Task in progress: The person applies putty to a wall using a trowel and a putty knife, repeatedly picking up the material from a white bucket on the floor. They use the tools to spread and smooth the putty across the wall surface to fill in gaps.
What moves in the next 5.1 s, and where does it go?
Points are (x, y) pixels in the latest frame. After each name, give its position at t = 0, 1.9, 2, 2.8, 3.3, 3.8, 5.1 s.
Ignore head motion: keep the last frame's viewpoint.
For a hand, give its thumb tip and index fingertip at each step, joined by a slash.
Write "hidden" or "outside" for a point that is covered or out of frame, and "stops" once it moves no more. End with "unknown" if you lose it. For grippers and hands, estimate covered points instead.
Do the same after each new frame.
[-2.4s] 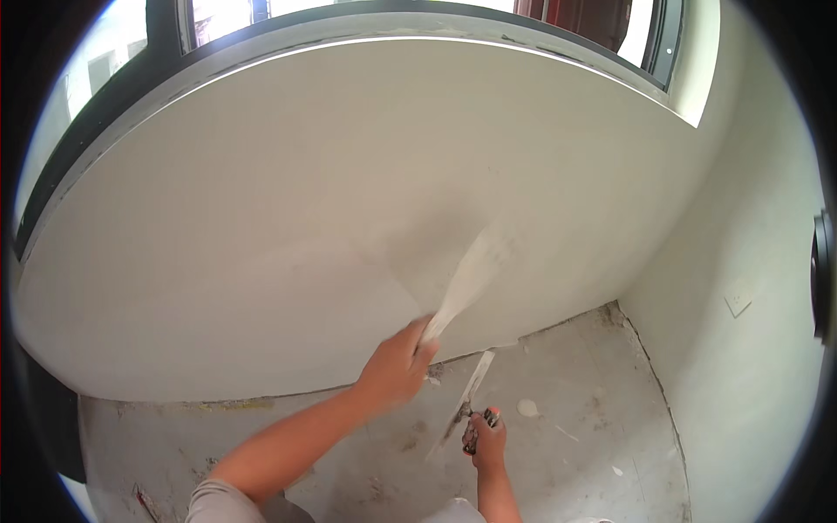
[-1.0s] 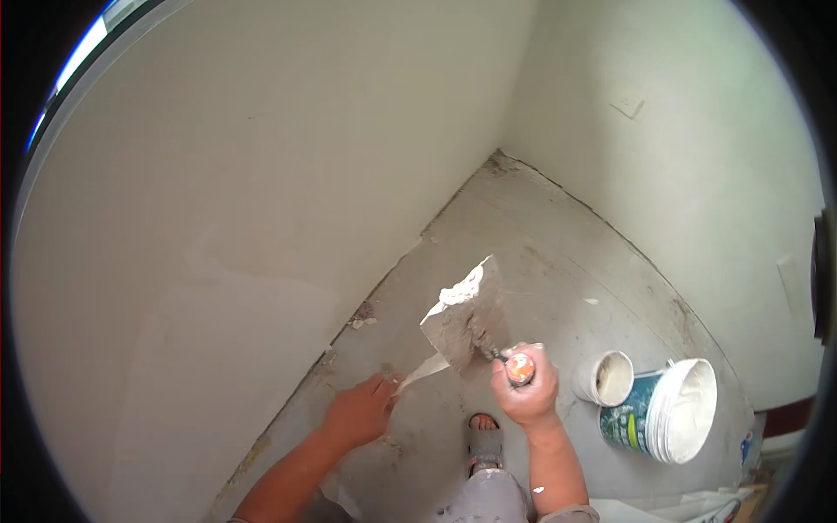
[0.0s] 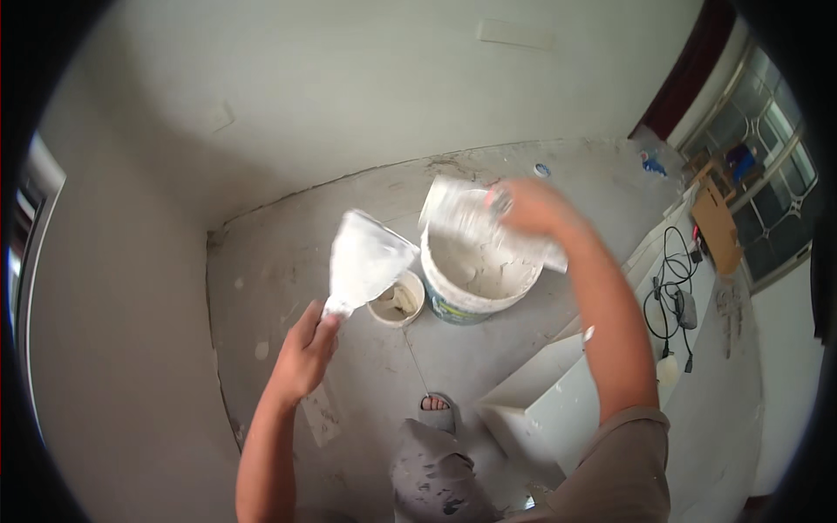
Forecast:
putty knife: (358, 269) (327, 203) (281, 257) outside outside hidden outside
plastering trowel with orange-tipped handle: (487, 222) (429, 197) (369, 270) (259, 423) (269, 442) (244, 452) (261, 470)
left hand: (333, 310)/(340, 317) (338, 270)/(343, 262) (284, 322)/(277, 293) outside outside outside outside
right hand: (508, 213)/(499, 196) (442, 210)/(434, 184) (373, 254)/(358, 250) (257, 419)/(245, 425) (268, 436)/(264, 440) (245, 443)/(248, 442) (264, 467)/(267, 466)

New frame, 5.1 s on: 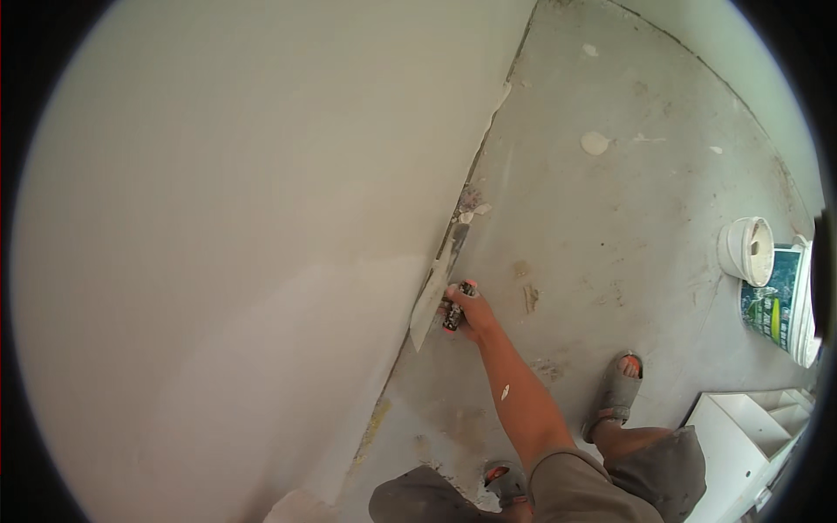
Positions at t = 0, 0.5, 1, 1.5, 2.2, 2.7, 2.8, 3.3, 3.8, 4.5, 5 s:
putty knife: (298, 509) outside (297, 518) (272, 468) (272, 488) (278, 471) (279, 473) (303, 484) (297, 483) (343, 519) outside
plastering trowel with orange-tipped handle: (442, 288) (363, 270) (502, 300) (501, 83) (400, 282) (356, 250) (324, 357) (370, 336) outside (366, 55) (292, 407)
left hand: outside outside (250, 508)/(247, 509) (225, 486)/(210, 487) (217, 505)/(202, 499) (212, 462)/(211, 460) (212, 463)/(211, 456) (240, 482)/(237, 472) (250, 488)/(249, 482) (248, 499)/(258, 507) outside
right hand: (451, 288)/(454, 288) (372, 289)/(387, 289) (493, 293)/(494, 291) (518, 92)/(517, 84) (428, 286)/(423, 274) (391, 287)/(397, 276) (356, 371)/(357, 354) (395, 333)/(386, 333) outside (453, 75)/(440, 52) (339, 434)/(347, 413)

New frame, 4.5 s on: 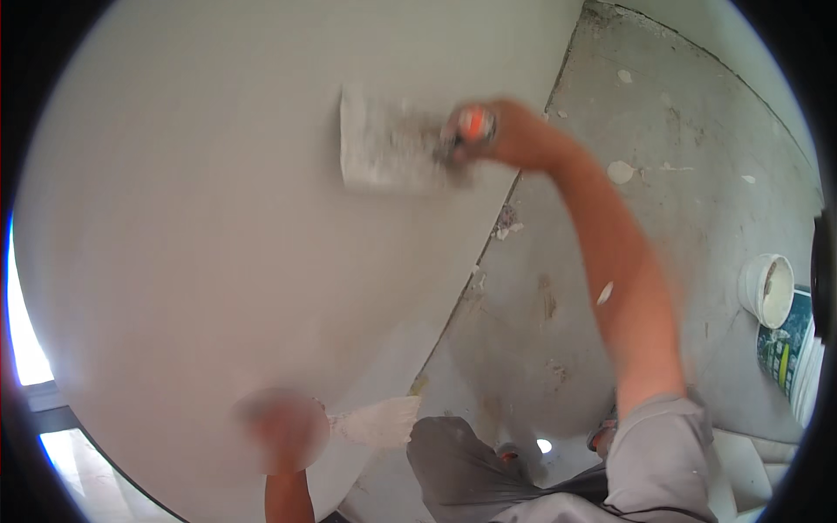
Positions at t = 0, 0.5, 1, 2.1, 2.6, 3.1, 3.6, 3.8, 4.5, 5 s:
putty knife: (366, 424) (334, 466) (340, 504) (480, 351) (579, 294) (500, 375) (462, 487) (436, 494) (487, 383) (520, 287)
plastering trowel with orange-tipped handle: (408, 141) (354, 346) (358, 378) hidden (586, 160) outside (278, 405) (373, 405) (591, 202) (542, 132)
left hand: (310, 399)/(315, 405) (331, 450)/(328, 448) (358, 494)/(342, 481) (502, 420)/(529, 401) (577, 405)/(595, 377) (478, 444)/(500, 398) (441, 503)/(453, 485) (429, 517)/(443, 492) (514, 410)/(523, 400) (548, 313)/(562, 328)
right hand: (462, 154)/(456, 134) (379, 368)/(388, 355) (366, 377)/(367, 367) unknown

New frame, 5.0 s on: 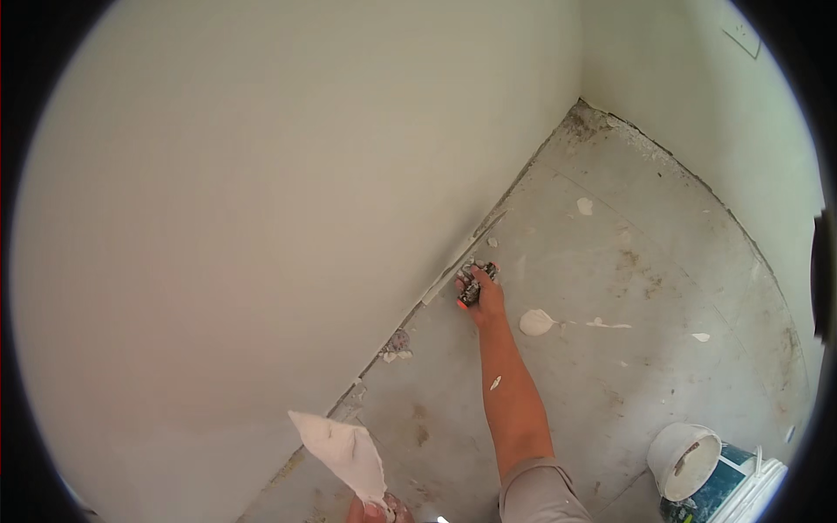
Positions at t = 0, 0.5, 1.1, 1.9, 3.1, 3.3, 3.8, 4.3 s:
putty knife: (351, 460) (343, 463) (289, 498) (288, 479) (281, 470) (226, 387) (227, 403) (289, 494)
plastering trowel with orange-tipped handle: (467, 263) (440, 186) (44, 367) (438, 46) (418, 99) (365, 339) (491, 312) (457, 252)
left hand: (365, 495)/(385, 504) (356, 499)/(379, 498) (300, 521)/(320, 511) (297, 509)/(326, 506) (288, 505)/(307, 490) (274, 434)/(268, 426) (289, 432)/(282, 442) outside
right hand: (474, 265)/(478, 261) (460, 185)/(456, 179) (62, 410)/(54, 366) (464, 60)/(485, 48) (441, 108)/(465, 92) (420, 387)/(429, 362) (494, 316)/(500, 307) (469, 248)/(470, 249)

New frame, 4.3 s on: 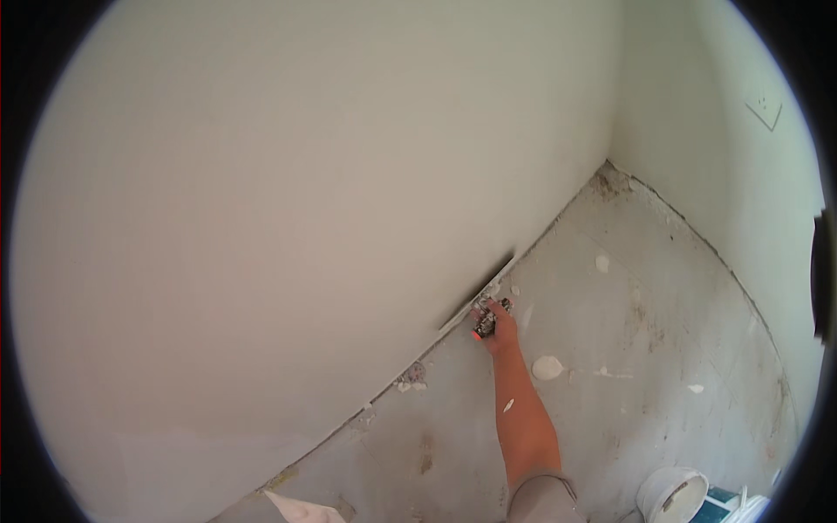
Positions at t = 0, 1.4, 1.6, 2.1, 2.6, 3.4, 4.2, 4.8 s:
putty knife: (306, 511) outside outside outside (280, 504) outside outside outside
plastering trowel with orange-tipped handle: (481, 297) (463, 357) (452, 338) (331, 272) (145, 467) (381, 422) (106, 462) hidden
left hand: outside outside outside outside (275, 522)/(292, 516) outside outside outside
right hand: (493, 295)/(493, 295) (473, 360)/(475, 356) (458, 345)/(460, 345) (341, 280)/(351, 261) (168, 502)/(154, 462) (386, 429)/(392, 423) (96, 477)/(98, 456) outside

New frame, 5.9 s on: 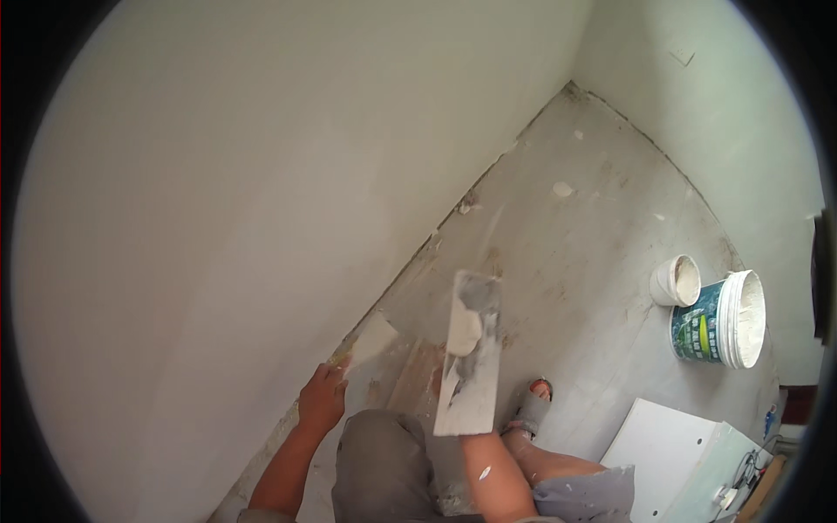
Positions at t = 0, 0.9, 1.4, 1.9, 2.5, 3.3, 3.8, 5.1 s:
putty knife: (364, 346) (282, 446) (296, 430) (265, 424) (286, 426) (236, 487) (255, 442) hidden
plastering trowel with orange-tipped handle: (468, 353) (403, 290) (378, 234) (179, 236) (184, 181) (379, 291) (350, 301) (148, 415)
left hand: (346, 383)/(349, 360) (334, 469)/(328, 471) (333, 455)/(331, 459) (316, 436)/(304, 422) (325, 446)/(316, 431) (297, 500)/(321, 487) (329, 469)/(320, 457) outside
right hand: (471, 344)/(456, 329) (401, 294)/(403, 293) (390, 238)/(394, 237) (234, 263)/(261, 248) (236, 192)/(239, 195) (405, 293)/(396, 284) (367, 315)/(367, 306) (179, 451)/(190, 404)

